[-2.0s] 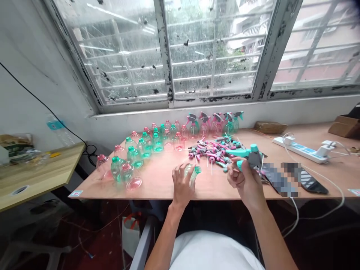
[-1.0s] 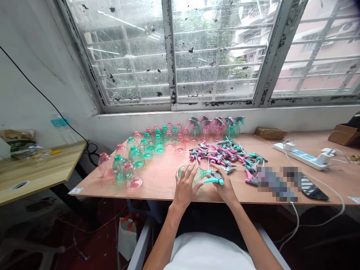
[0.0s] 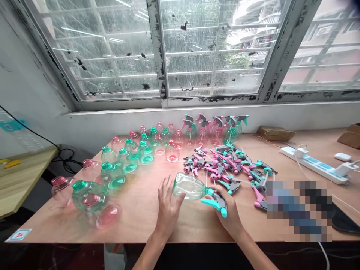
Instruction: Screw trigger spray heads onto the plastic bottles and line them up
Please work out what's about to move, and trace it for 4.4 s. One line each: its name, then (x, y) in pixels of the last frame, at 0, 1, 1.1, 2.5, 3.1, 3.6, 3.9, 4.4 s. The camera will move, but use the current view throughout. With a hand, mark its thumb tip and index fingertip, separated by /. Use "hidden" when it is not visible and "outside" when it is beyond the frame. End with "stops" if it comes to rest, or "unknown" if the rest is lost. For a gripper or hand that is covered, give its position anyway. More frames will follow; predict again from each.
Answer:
green transparent plastic bottle: (190, 187) (190, 207) (190, 206) (192, 210) (193, 211) (193, 209) stops
teal and grey trigger spray head: (217, 202) (226, 211) stops
left hand: (183, 193)/(177, 179) (189, 222)/(181, 188) (189, 222)/(178, 186) (185, 230)/(178, 189) (186, 232)/(179, 189) (187, 231)/(178, 189) (189, 223)/(182, 190) (188, 212)/(187, 191)
right hand: (207, 196)/(208, 190) (209, 210)/(211, 207) (210, 211)/(210, 205) (211, 214)/(212, 214) (211, 214)/(212, 215) (212, 212)/(215, 217) (213, 212)/(217, 210) (211, 214)/(214, 207)

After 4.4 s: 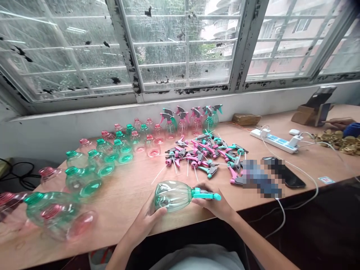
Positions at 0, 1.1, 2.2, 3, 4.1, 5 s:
left hand: (166, 202)/(167, 184) (164, 201)/(164, 183) (171, 216)/(158, 182) (162, 207)/(159, 184) (168, 214)/(159, 184) (170, 216)/(156, 183)
right hand: (191, 200)/(194, 193) (191, 202)/(192, 192) (194, 198)/(199, 204) (193, 200)/(196, 202) (196, 194)/(196, 197) (193, 200)/(193, 200)

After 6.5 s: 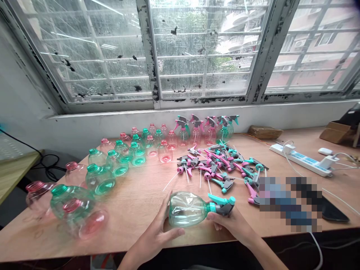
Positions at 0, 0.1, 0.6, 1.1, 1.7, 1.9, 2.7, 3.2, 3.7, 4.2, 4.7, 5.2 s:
right hand: (207, 213)/(204, 207) (207, 213)/(204, 207) (207, 213)/(204, 211) (208, 213)/(204, 206) (211, 210)/(212, 214) (211, 210)/(209, 209) (210, 211)/(211, 216) (210, 213)/(208, 207) (211, 213)/(207, 206) (210, 211)/(210, 213) (210, 213)/(206, 207) (209, 214)/(207, 209)

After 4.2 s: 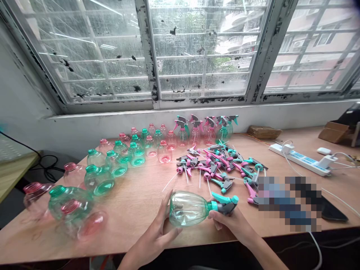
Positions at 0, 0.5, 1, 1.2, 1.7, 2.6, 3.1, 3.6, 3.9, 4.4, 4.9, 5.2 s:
left hand: (179, 226)/(170, 191) (180, 227)/(173, 192) (181, 229)/(170, 191) (180, 228)/(171, 192) (180, 228)/(168, 191) (180, 227)/(170, 190) (180, 227)/(170, 190) (180, 231)/(171, 192) (180, 231)/(172, 193) (179, 231)/(173, 197) (181, 234)/(176, 194) (181, 234)/(176, 194)
right hand: (210, 211)/(209, 213) (210, 213)/(206, 207) (208, 214)/(207, 209) (207, 215)/(206, 211) (207, 215)/(207, 214) (208, 214)/(205, 210) (208, 213)/(211, 221) (208, 215)/(216, 225) (207, 214)/(214, 221) (207, 216)/(213, 222) (209, 213)/(213, 220) (210, 209)/(211, 218)

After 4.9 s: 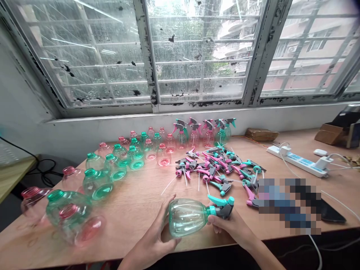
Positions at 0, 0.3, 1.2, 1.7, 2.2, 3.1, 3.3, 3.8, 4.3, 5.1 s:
left hand: (180, 239)/(175, 197) (180, 238)/(175, 197) (175, 219)/(175, 194) (180, 236)/(172, 195) (177, 233)/(169, 196) (177, 230)/(170, 195) (177, 229)/(169, 193) (176, 230)/(171, 197) stops
right hand: (208, 216)/(212, 223) (209, 212)/(210, 221) (207, 216)/(206, 207) (210, 213)/(208, 213) (208, 218)/(212, 221) (207, 221)/(207, 215) (207, 220)/(207, 214) (208, 219)/(209, 217) (207, 220)/(208, 216) (208, 219)/(214, 227)

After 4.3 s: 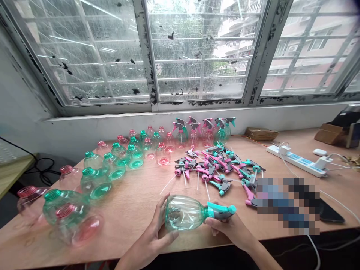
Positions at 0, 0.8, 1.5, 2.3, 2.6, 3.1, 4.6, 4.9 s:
green transparent plastic bottle: (185, 213) (186, 213) (186, 211) (186, 215) (185, 214) (183, 210) (184, 211) (179, 205)
teal and grey trigger spray head: (221, 212) (221, 211) (223, 211) (224, 211) (224, 211) (296, 210) hidden (266, 200)
left hand: (175, 230)/(169, 194) (176, 232)/(169, 193) (176, 227)/(169, 193) (177, 233)/(170, 194) (179, 234)/(170, 194) (176, 226)/(169, 192) (178, 228)/(168, 192) (174, 220)/(164, 189)
right hand: (206, 220)/(207, 216) (206, 219)/(213, 227) (207, 216)/(205, 209) (207, 218)/(207, 215) (207, 217)/(209, 219) (269, 199)/(264, 198) unknown

